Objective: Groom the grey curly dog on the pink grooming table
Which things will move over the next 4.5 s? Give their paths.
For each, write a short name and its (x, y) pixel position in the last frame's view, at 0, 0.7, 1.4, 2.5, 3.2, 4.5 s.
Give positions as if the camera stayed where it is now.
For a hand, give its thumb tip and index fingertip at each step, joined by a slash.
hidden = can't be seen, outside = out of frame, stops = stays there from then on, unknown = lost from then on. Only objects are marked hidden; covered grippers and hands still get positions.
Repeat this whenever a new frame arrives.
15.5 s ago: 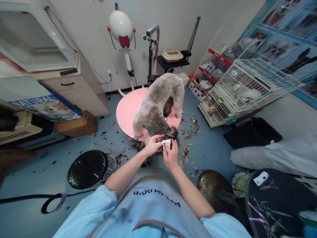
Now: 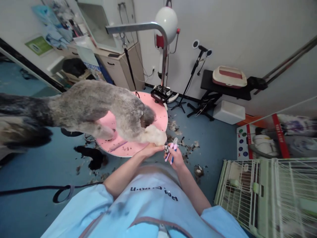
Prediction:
pink and blue nail clippers: (171, 151) (172, 148) (168, 141) (171, 150) (168, 148) (158, 146)
left hand: (165, 148)/(164, 147) (167, 140)/(166, 141) (163, 146)/(162, 133) (149, 140)/(150, 139) (158, 152)/(153, 144) (154, 141)/(149, 139)
right hand: (168, 147)/(169, 145) (168, 143)/(168, 141) (164, 137)/(164, 136) (166, 147)/(168, 145) (166, 148)/(168, 137) (157, 146)/(159, 137)

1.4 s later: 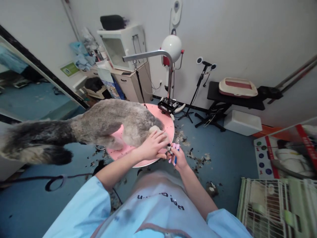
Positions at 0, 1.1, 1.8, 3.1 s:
pink and blue nail clippers: (174, 153) (178, 162) (175, 160) (165, 157)
left hand: (169, 158)/(168, 144) (156, 151)/(157, 150) (164, 164)/(160, 155) (160, 152)/(155, 150)
right hand: (170, 148)/(170, 147) (172, 159)/(174, 157) (172, 159)/(174, 148) (164, 158)/(165, 148)

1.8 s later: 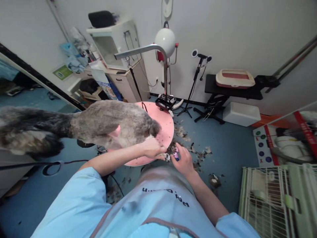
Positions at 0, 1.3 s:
pink and blue nail clippers: (175, 155) (165, 153)
left hand: (165, 159)/(160, 151) (161, 148)/(155, 146)
right hand: (173, 155)/(174, 144) (164, 153)/(165, 144)

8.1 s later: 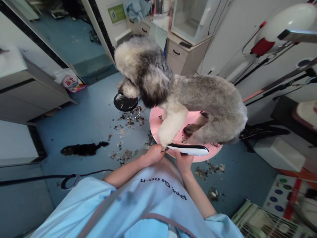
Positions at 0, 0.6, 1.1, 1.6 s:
white and black electric trimmer: (188, 150) (185, 152) (181, 145) (189, 145)
left hand: (164, 150)/(164, 153) (163, 151)/(163, 151) (161, 147)/(161, 146) (164, 144)/(164, 147)
right hand: (173, 148)/(174, 147) (174, 150)/(174, 151) (169, 147)/(171, 143) (182, 145)/(182, 144)

